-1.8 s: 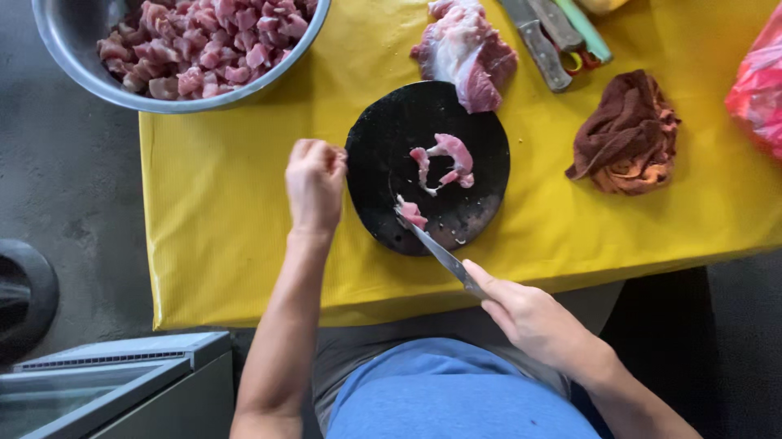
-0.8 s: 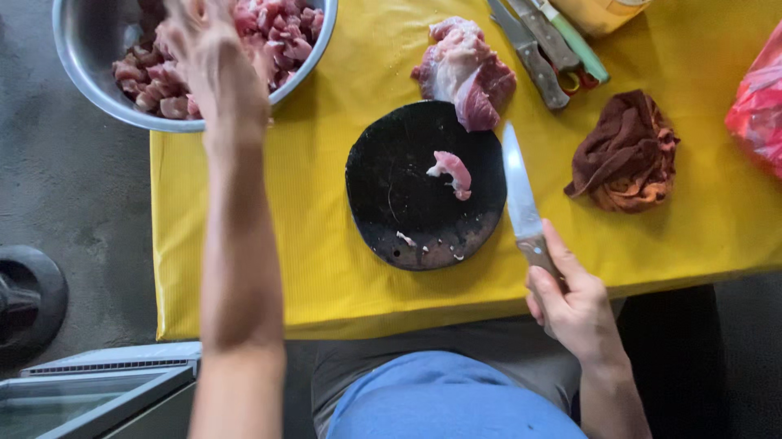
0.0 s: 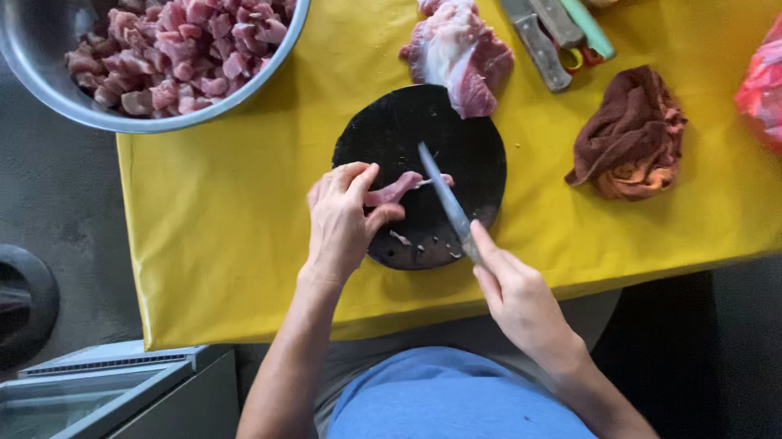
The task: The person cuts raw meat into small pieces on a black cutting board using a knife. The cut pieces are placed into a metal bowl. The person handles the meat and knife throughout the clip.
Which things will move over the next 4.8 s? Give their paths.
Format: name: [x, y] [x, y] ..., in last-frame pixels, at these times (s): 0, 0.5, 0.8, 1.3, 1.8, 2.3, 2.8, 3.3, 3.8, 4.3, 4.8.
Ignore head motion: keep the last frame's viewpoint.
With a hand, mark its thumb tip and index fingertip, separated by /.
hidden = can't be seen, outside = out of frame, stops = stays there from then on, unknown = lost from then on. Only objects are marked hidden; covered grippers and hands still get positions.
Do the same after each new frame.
wooden-handled knife: [459, 223] [424, 195] [451, 242] [425, 212] [448, 249] [405, 201] [442, 242] [399, 219] [461, 240] [411, 229] [519, 239]
small pink meat strip: [393, 190] [406, 175] [388, 176] [390, 178] [372, 185] [382, 180] [365, 184] [380, 186] [373, 172] [353, 182] [471, 188]
bunch of diced meat pieces: hidden hidden [427, 202] [427, 202] [427, 202] [427, 202] [427, 202] [427, 202] [427, 202] [427, 202] [445, 200]
left hand: [399, 209]/[375, 169] [402, 193]/[404, 190] [394, 179]/[388, 177] [394, 192]/[390, 189] [379, 203]/[364, 164] [384, 193]/[381, 187] [368, 193]/[356, 172] [368, 193]/[366, 188] [346, 156]/[341, 151] [352, 182]/[342, 182] [458, 218]/[433, 169]
right hand: [476, 269]/[475, 220] [451, 245]/[438, 202] [487, 300]/[475, 251] [452, 260]/[437, 210] [480, 296]/[465, 247] [435, 252]/[420, 207] [475, 294]/[460, 243] [422, 260]/[411, 214] [492, 292]/[480, 242] [439, 264]/[425, 219] [539, 293]/[537, 238]

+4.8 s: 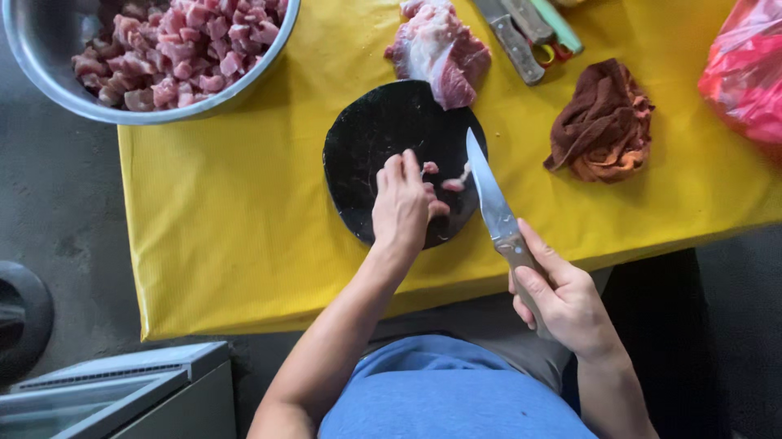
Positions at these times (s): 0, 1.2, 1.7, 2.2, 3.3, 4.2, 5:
wooden-handled knife: [501, 226] [554, 191] [572, 199] [512, 195] [475, 197] [397, 123] [516, 222]
large fatty chunk of raw meat: [439, 54] [439, 54] [460, 67] [432, 138] [418, 130] [408, 123] [447, 151]
left hand: [444, 211]/[419, 165] [427, 74]/[417, 65] [460, 73]/[453, 65] [403, 143]/[384, 114] [399, 118]/[367, 92] [379, 150]/[374, 134] [422, 157]/[383, 119]
right hand: [521, 276]/[518, 224] [556, 243]/[569, 190] [572, 249]/[588, 199] [520, 244]/[527, 193] [488, 247]/[489, 200] [430, 158]/[412, 115] [543, 275]/[538, 227]

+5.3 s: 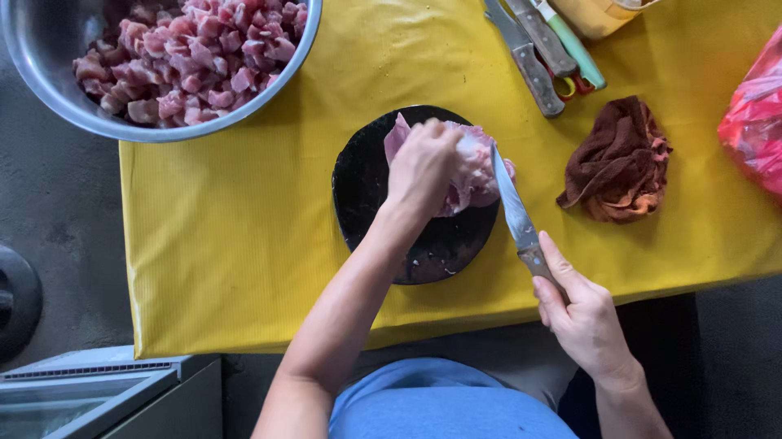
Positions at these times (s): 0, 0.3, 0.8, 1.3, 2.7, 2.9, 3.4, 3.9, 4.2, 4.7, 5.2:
wooden-handled knife: [522, 233] [522, 239] [445, 168] [419, 170] [420, 188] [473, 201] [507, 205] [504, 190] [439, 170] [402, 174] [447, 237]
large fatty chunk of raw meat: [462, 167] [457, 169] [447, 156] [429, 161] [436, 151] [433, 156] [447, 143] [463, 152] [455, 153] [440, 150] [441, 164]
left hand: [447, 152]/[454, 138] [443, 157]/[442, 153] [432, 171]/[422, 160] [408, 175]/[408, 166] [388, 173]/[384, 168] [400, 180]/[396, 160] [434, 141]/[436, 129] [471, 129]/[456, 126] [422, 148]/[419, 136] [391, 167]/[390, 159] [349, 175]/[349, 170]
right hand: [536, 286]/[541, 235] [529, 287]/[536, 240] [465, 223]/[466, 175] [439, 222]/[426, 177] [442, 226]/[439, 182] [479, 241]/[485, 194] [514, 243]/[518, 202] [504, 240]/[518, 193] [453, 215]/[454, 171] [419, 214]/[411, 172] [465, 277]/[458, 229]

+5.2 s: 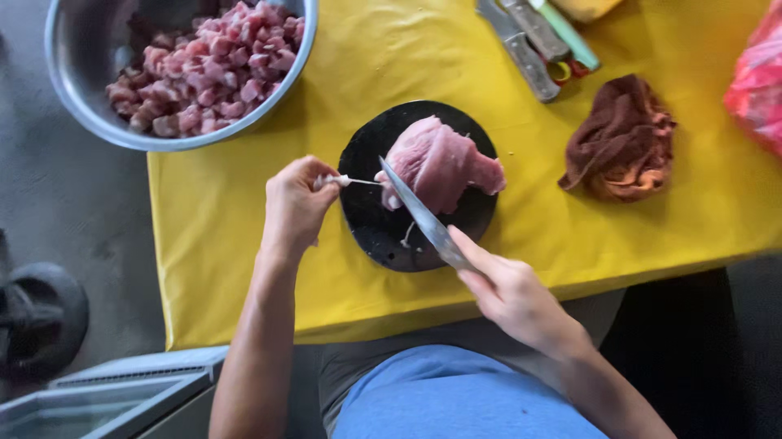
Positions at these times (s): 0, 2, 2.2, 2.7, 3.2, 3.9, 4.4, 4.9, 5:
wooden-handled knife: [437, 237] [670, 247] [687, 247] [535, 222] [507, 179] [548, 209] [440, 181] [436, 219] [421, 201]
large fatty chunk of raw meat: [440, 166] [381, 226] [381, 226] [468, 186] [447, 153] [482, 154] [441, 187] [442, 184] [438, 176]
right hand: [458, 276]/[448, 228] [640, 272]/[667, 254] [654, 266]/[659, 257] [523, 272]/[547, 226] [505, 232]/[522, 184] [542, 262]/[561, 214] [458, 230]/[458, 183] [449, 254]/[443, 212] [436, 233]/[430, 194]

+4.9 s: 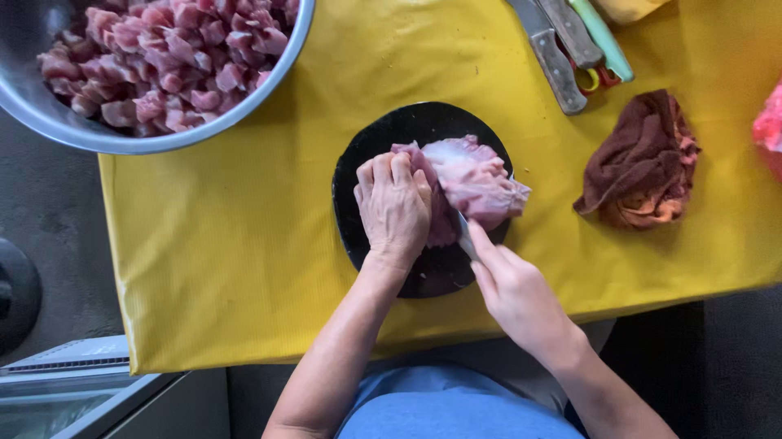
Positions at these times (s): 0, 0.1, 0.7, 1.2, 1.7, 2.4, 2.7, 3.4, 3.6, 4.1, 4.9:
wooden-handled knife: [462, 229] [447, 208] [504, 301] [467, 199] [473, 248] [446, 205] [459, 248] [542, 214] [530, 240] [516, 222] [499, 176]
large fatty chunk of raw meat: [464, 185] [461, 176] [469, 173] [481, 167] [478, 180] [476, 184] [476, 184] [539, 140] stops
lean slab of raw meat: hidden hidden hidden hidden hidden [402, 134] [344, 156] [423, 186] [435, 184] [443, 179] [459, 170]
left hand: [421, 174]/[406, 159] [419, 168]/[402, 151] [424, 158]/[434, 138] [438, 170]/[426, 156] [425, 163]/[419, 147] [412, 160]/[385, 135] [341, 137]/[327, 129] [431, 183]/[412, 150] [437, 199]/[426, 158] [399, 139]/[385, 124] [445, 143]/[433, 143]
right hand: [473, 268]/[471, 223] [459, 244]/[457, 201] [528, 344]/[525, 291] [485, 242]/[490, 197] [493, 302]/[491, 252] [458, 247]/[456, 202] [480, 296]/[475, 249] [555, 264]/[562, 217] [546, 287]/[550, 240] [524, 267]/[530, 219] [510, 225]/[512, 181]

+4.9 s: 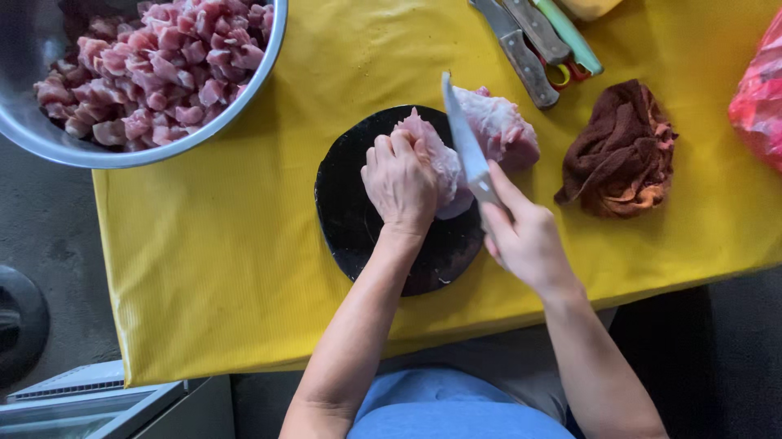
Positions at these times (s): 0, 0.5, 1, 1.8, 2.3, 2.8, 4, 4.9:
wooden-handled knife: [474, 168] [468, 237] [448, 184] [447, 254] [497, 289] [474, 241] [478, 300] [424, 203]
lean slab of raw meat: [435, 165] [439, 178] [431, 173] [429, 189] [429, 194] [426, 186] [409, 188] [421, 179]
left hand: [420, 138]/[408, 139] [429, 152]/[418, 149] [428, 160]/[416, 158] [433, 192]/[416, 192] [432, 195]/[413, 172] [411, 154]/[397, 154] [377, 156]/[357, 154] [409, 168]/[392, 154]
right hand: [487, 217]/[488, 173] [491, 289]/[485, 242] [462, 222]/[453, 179] [466, 309]/[462, 260] [519, 347]/[514, 291] [486, 293]/[487, 246] [511, 352]/[497, 294] [438, 244]/[438, 197]

